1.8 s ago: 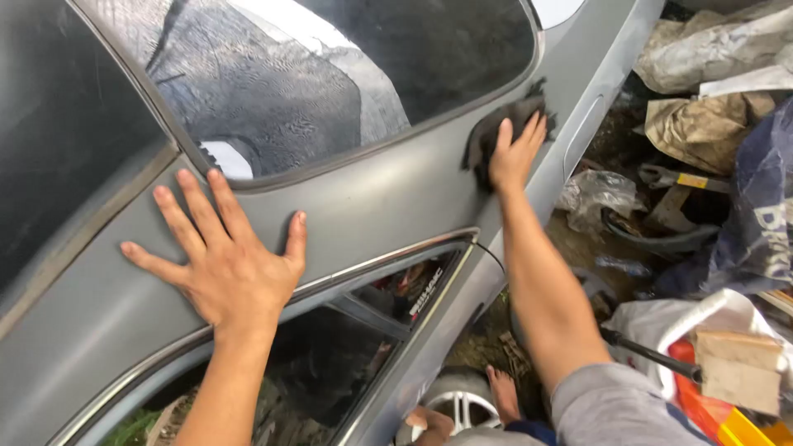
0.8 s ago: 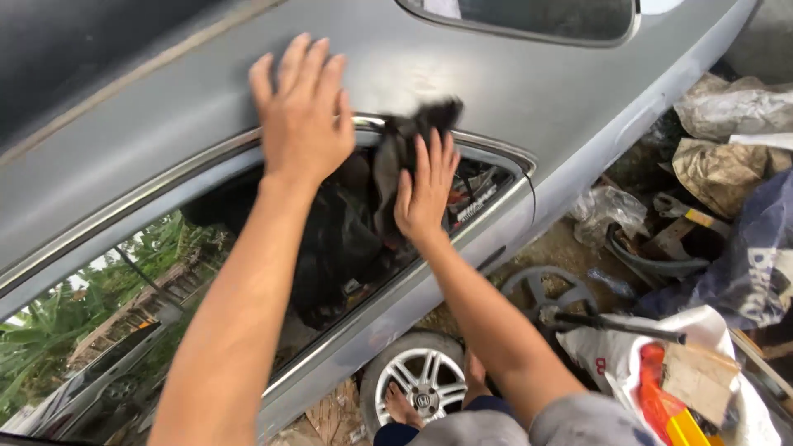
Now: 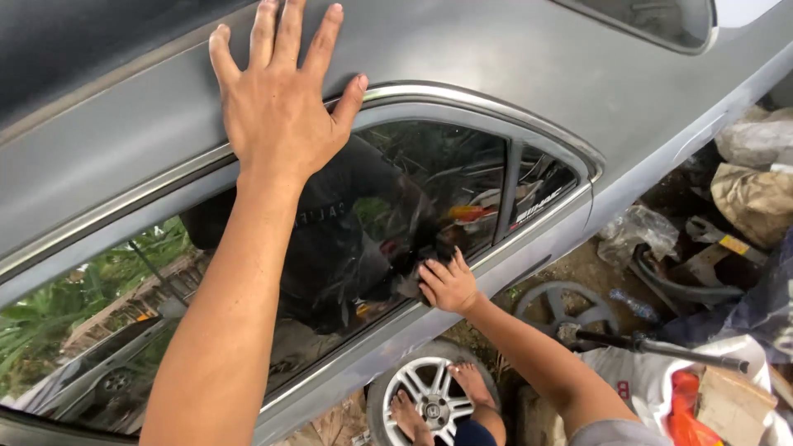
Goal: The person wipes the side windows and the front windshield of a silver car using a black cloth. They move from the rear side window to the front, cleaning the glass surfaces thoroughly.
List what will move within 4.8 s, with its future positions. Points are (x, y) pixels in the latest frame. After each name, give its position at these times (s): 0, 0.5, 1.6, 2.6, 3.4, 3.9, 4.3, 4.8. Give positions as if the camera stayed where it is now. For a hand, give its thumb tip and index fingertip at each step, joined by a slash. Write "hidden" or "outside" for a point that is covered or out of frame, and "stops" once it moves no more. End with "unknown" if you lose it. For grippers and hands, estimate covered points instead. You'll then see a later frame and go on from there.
black cloth: (428, 270) (417, 113) (373, 299) (348, 315) (297, 265) (306, 279) (202, 237) (369, 324)
right hand: (423, 284)/(423, 264) (404, 170)/(401, 126) (339, 207)/(353, 175) (348, 315)/(340, 306) (316, 265)/(339, 233) (337, 283)/(319, 262) (253, 238)/(231, 201) (394, 327)/(371, 319)

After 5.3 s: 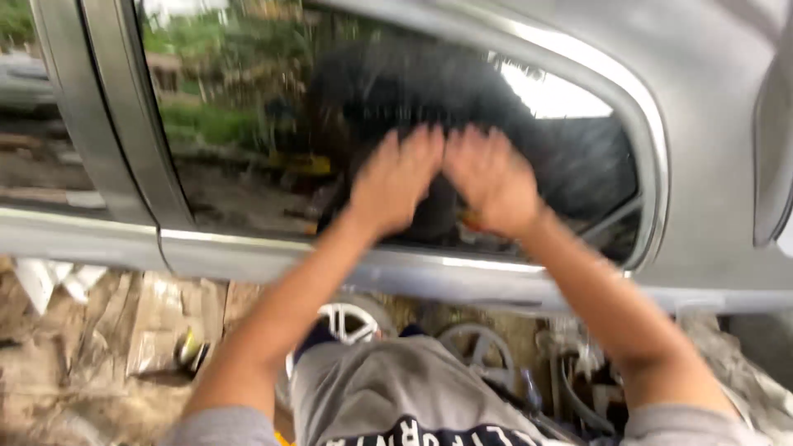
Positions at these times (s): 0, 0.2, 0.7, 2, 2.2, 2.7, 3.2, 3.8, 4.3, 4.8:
black cloth: (431, 171) (419, 95) (372, 227) (302, 55) (298, 152) (275, 175) (271, 214) (187, 42) (234, 203) (226, 225)
left hand: (426, 177)/(441, 142) (417, 98)/(436, 53) (361, 254)/(373, 235) (298, 80)/(295, 23) (280, 160)/(299, 131) (250, 178)/(271, 149) (256, 230)/(267, 202) (196, 101)/(154, 23) (252, 225)/(227, 188) (250, 249)/(213, 214)
right hand: (467, 173)/(447, 144) (449, 116)/(441, 73) (399, 254)/(377, 239) (338, 81)/(318, 32) (332, 175)/(321, 138) (313, 183)/(289, 154) (293, 232)/(273, 207) (217, 85)/(171, 30) (247, 199)/(209, 168) (249, 230)/(211, 209)

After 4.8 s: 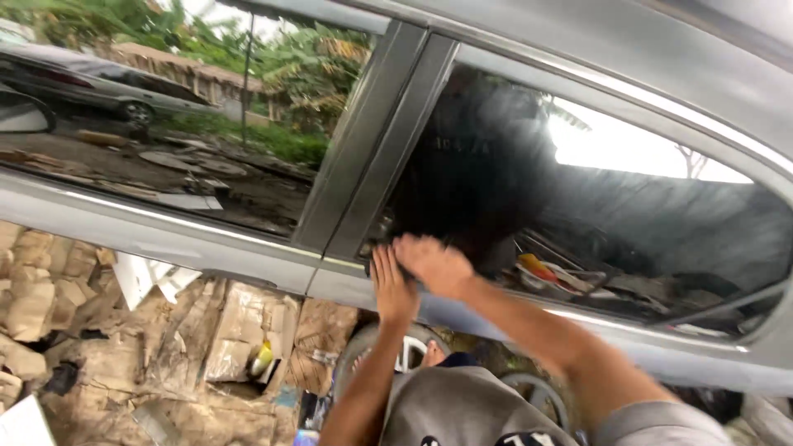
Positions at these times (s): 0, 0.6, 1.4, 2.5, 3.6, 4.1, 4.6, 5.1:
black cloth: (404, 253) (558, 215) (632, 165) (409, 124) (342, 116) (304, 188) (283, 71) (274, 36)
left hand: (414, 275)/(395, 243) (533, 233)/(568, 195) (591, 176)/(618, 156) (377, 119)/(328, 60) (239, 194)/(209, 157) (263, 198)/(257, 185) (258, 86)/(252, 60) (324, 52)/(285, 9)
right hand: (423, 260)/(400, 239) (577, 240)/(581, 200) (606, 162)/(712, 162) (408, 110)/(406, 70) (285, 119)/(274, 82) (271, 208)/(242, 186) (261, 47)/outside outside

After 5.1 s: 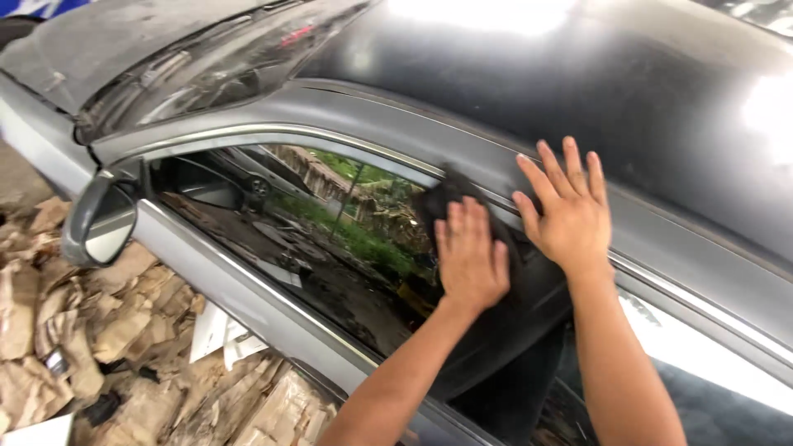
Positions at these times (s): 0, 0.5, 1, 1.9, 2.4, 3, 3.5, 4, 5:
black cloth: (461, 223) (468, 209) (310, 208) (240, 189) (300, 174) (226, 201) (320, 220) (301, 288) (208, 240)
left hand: (503, 247)/(479, 206) (500, 234)/(488, 192) (327, 194)/(289, 183) (225, 175)/(229, 172) (330, 213)/(322, 178) (264, 208)/(243, 180) (297, 230)/(309, 234) (258, 213)/(270, 199) (218, 235)/(225, 225)
right hand: (517, 190)/(522, 159) (527, 193)/(531, 168) (513, 194)/(545, 158) (524, 182)/(546, 163) unknown

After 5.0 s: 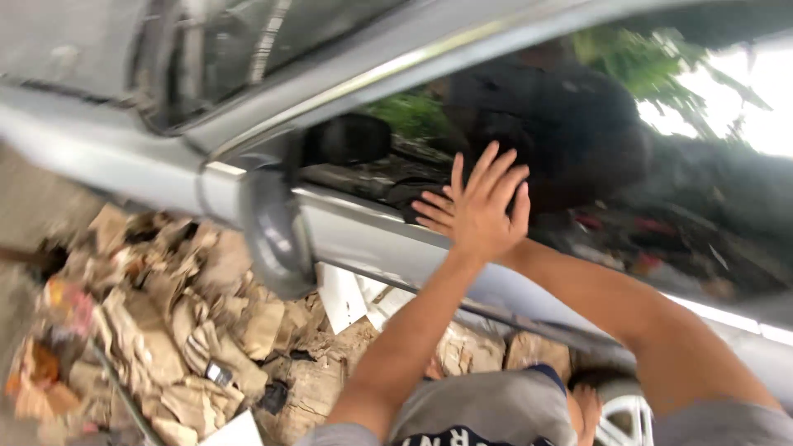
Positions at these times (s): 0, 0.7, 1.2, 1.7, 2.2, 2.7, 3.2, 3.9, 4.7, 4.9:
black cloth: (421, 201) (460, 188) (519, 173) (456, 47) (440, 38) (434, 20) (369, 43) outside outside outside
left hand: (524, 186)/(526, 168) (367, 291)/(371, 294) (286, 319)/(299, 317) (334, 120)/(318, 75) (375, 86)/(366, 25) (375, 87)/(359, 35) (369, 88)/(353, 35) (342, 89)/(341, 7) (348, 43)/outside (332, 26)/outside
right hand: (472, 199)/(436, 183) (432, 198)/(401, 187) (499, 194)/(489, 175) (449, 78)/(431, 57) outside outside (343, 28)/outside outside outside outside

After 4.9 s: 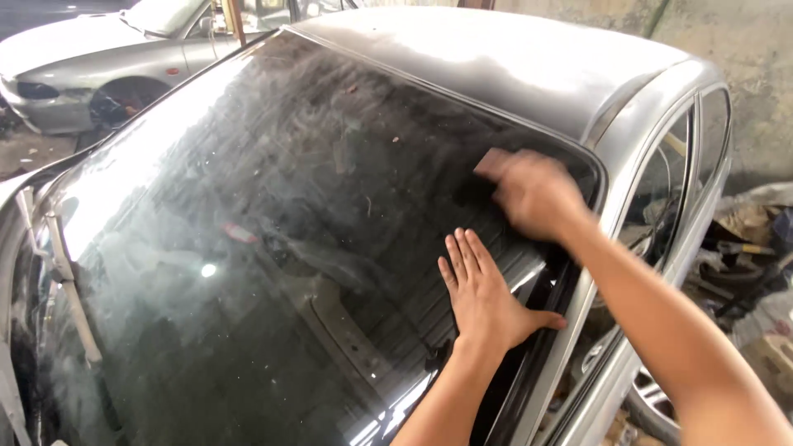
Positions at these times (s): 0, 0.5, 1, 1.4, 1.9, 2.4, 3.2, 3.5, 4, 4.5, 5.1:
black cloth: (508, 188) (522, 107) (403, 134) (370, 129) (407, 101) (353, 98) (350, 85) (254, 212) (270, 218) (376, 133) (346, 188)
left hand: (562, 328)/(468, 228) (537, 307)/(468, 233) (451, 242)/(423, 220) (422, 235)/(404, 219) (397, 243)/(396, 228) (379, 253)/(375, 230) (363, 243)/(374, 232) (388, 247)/(398, 237) (411, 263)/(418, 254) (393, 262)/(404, 260) (396, 274)/(412, 279)
right hand: (505, 186)/(502, 171) (481, 122)/(493, 108) (388, 143)/(369, 130) (397, 118)/(374, 103) (414, 72)/(411, 63) (335, 99)/(339, 108) (319, 98)/(335, 86) (254, 216)/(242, 195) (280, 245)/(274, 211) (335, 185)/(354, 157) (342, 247)/(343, 211)

